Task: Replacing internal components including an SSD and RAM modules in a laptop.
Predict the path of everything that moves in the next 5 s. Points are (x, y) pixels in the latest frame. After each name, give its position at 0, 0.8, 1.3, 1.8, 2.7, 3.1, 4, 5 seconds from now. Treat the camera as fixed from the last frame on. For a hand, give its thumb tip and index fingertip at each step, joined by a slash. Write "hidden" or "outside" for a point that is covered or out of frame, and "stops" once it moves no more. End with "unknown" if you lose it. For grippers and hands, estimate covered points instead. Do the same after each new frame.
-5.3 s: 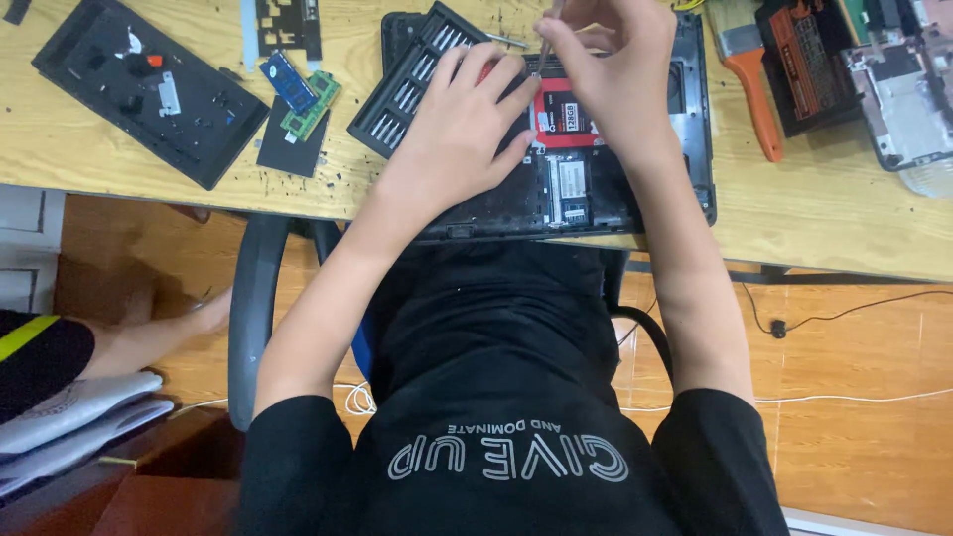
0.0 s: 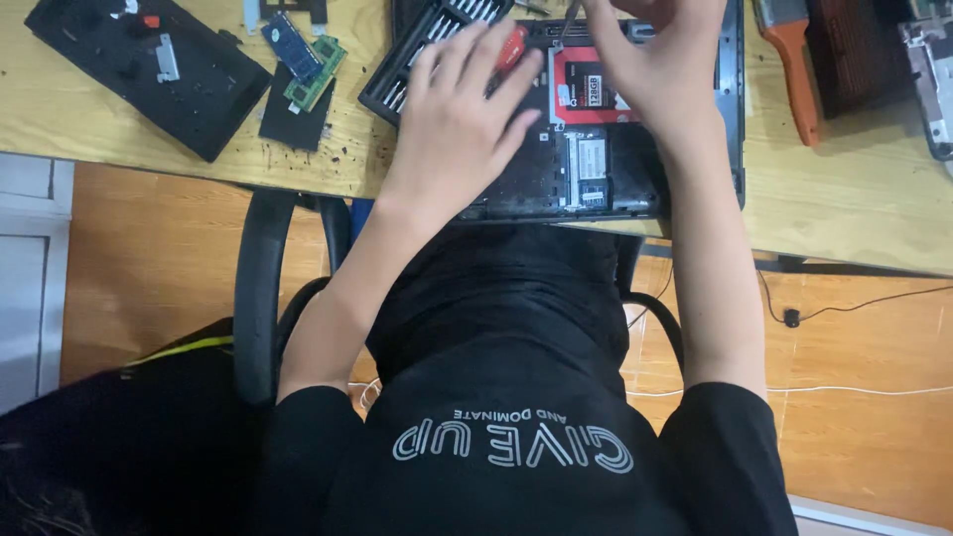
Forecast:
black screwdriver bit case: (426, 36) (426, 36) (426, 36) (457, 7) (468, 44) (565, 166) (525, 168) (573, 138)
silver precision screwdriver: hidden (565, 13) (563, 8) outside (622, 51) (650, 80) (523, 137) outside
left hand: (532, 113)/(532, 53) (507, 98)/(495, 37) (505, 96)/(494, 34) (496, 83)/(479, 46) (466, 108)/(443, 27) (537, 212)/(563, 126) (512, 194)/(505, 130) (524, 194)/(526, 114)

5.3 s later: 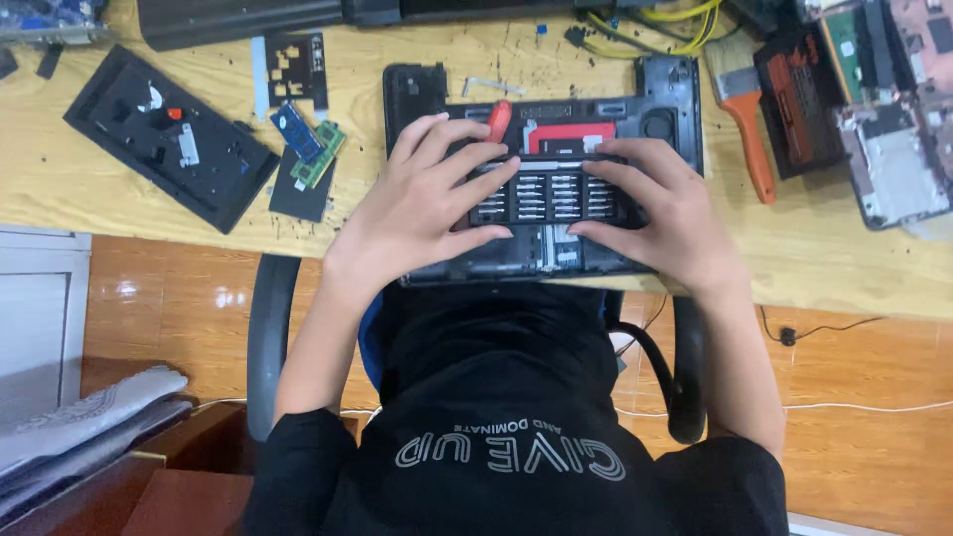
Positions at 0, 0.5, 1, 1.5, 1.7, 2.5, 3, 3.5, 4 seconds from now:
black screwdriver bit case: (546, 192) (543, 69) (538, 55) (534, 54) (535, 45) (523, 51) (537, 61) stops
left hand: (508, 239)/(513, 163) (501, 105)/(513, 36) (489, 95)/(500, 73) (513, 114)/(503, 90) (519, 126)/(506, 82) (566, 283)/(581, 195) (544, 283)/(540, 215) (336, 180)/(298, 136) (312, 160)/(304, 135)
right hand: (577, 231)/(591, 165) (573, 109)/(591, 49) (580, 89)/(580, 60) (576, 97)/(572, 78) (570, 105)/(565, 84) (567, 107)/(562, 84) (501, 152)/(488, 139) (348, 161)/(298, 106) (357, 142)/(314, 122)

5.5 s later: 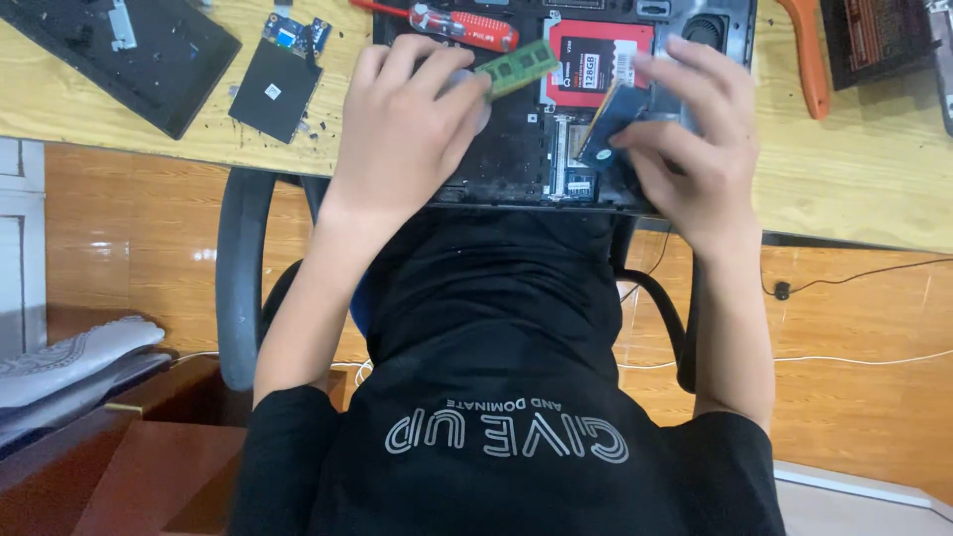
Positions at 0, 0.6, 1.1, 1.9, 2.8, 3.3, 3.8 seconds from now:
green RAM module: (517, 69) (511, 62) (520, 62) (526, 86) (563, 166) (559, 192) (586, 156)
blue RAM module: (610, 124) (584, 140) (594, 139) (529, 140) stops
left hand: (472, 105)/(474, 79) (574, 148)/(584, 91) (536, 121)/(549, 76) (507, 81)/(514, 43) (562, 136)/(566, 98) (535, 143)/(550, 109) (528, 139)/(542, 107)
right hand: (629, 134)/(631, 134) (599, 176)/(605, 144) (598, 193)/(611, 139) (568, 159)/(575, 123) (586, 198)/(587, 166) (557, 239)/(563, 175) (594, 205)/(585, 163)

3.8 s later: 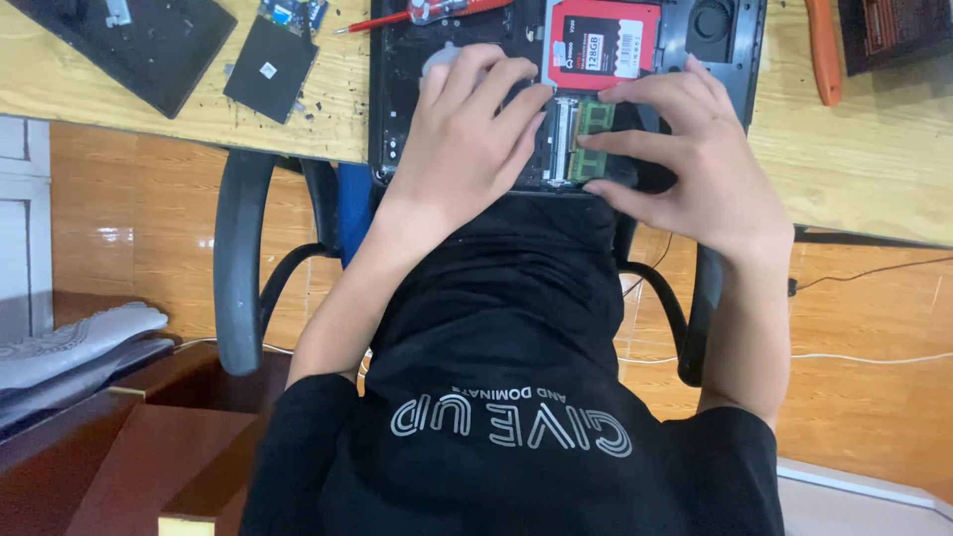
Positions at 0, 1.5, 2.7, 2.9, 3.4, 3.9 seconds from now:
left hand: (530, 121)/(545, 87) (543, 162)/(559, 132) (539, 162)/(559, 135) (538, 160)/(559, 131) (531, 155)/(553, 129) (543, 168)/(563, 123)

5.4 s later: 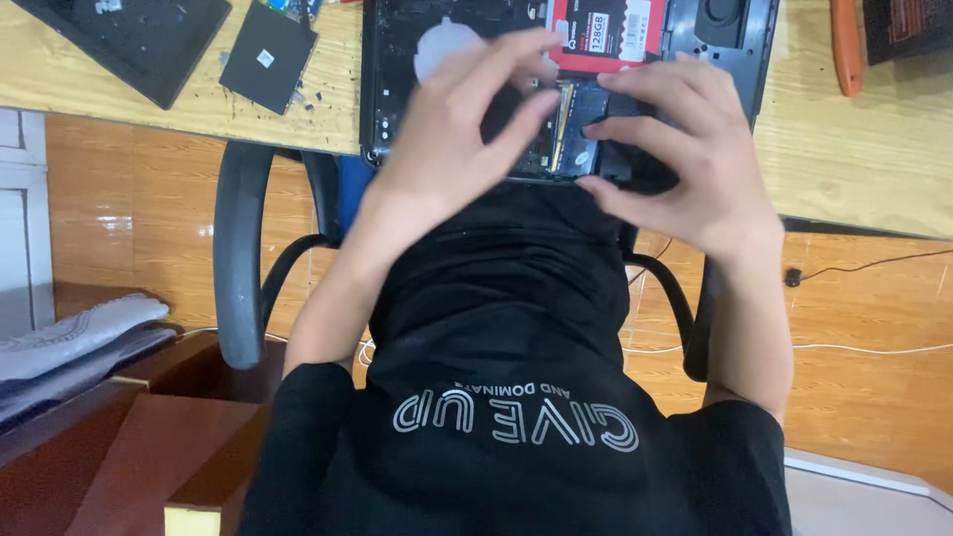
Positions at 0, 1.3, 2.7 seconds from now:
left hand: (549, 114)/(559, 56) (519, 148)/(537, 124) (517, 149)/(543, 128)
right hand: (591, 185)/(601, 132) (577, 173)/(578, 129) (587, 176)/(592, 124)

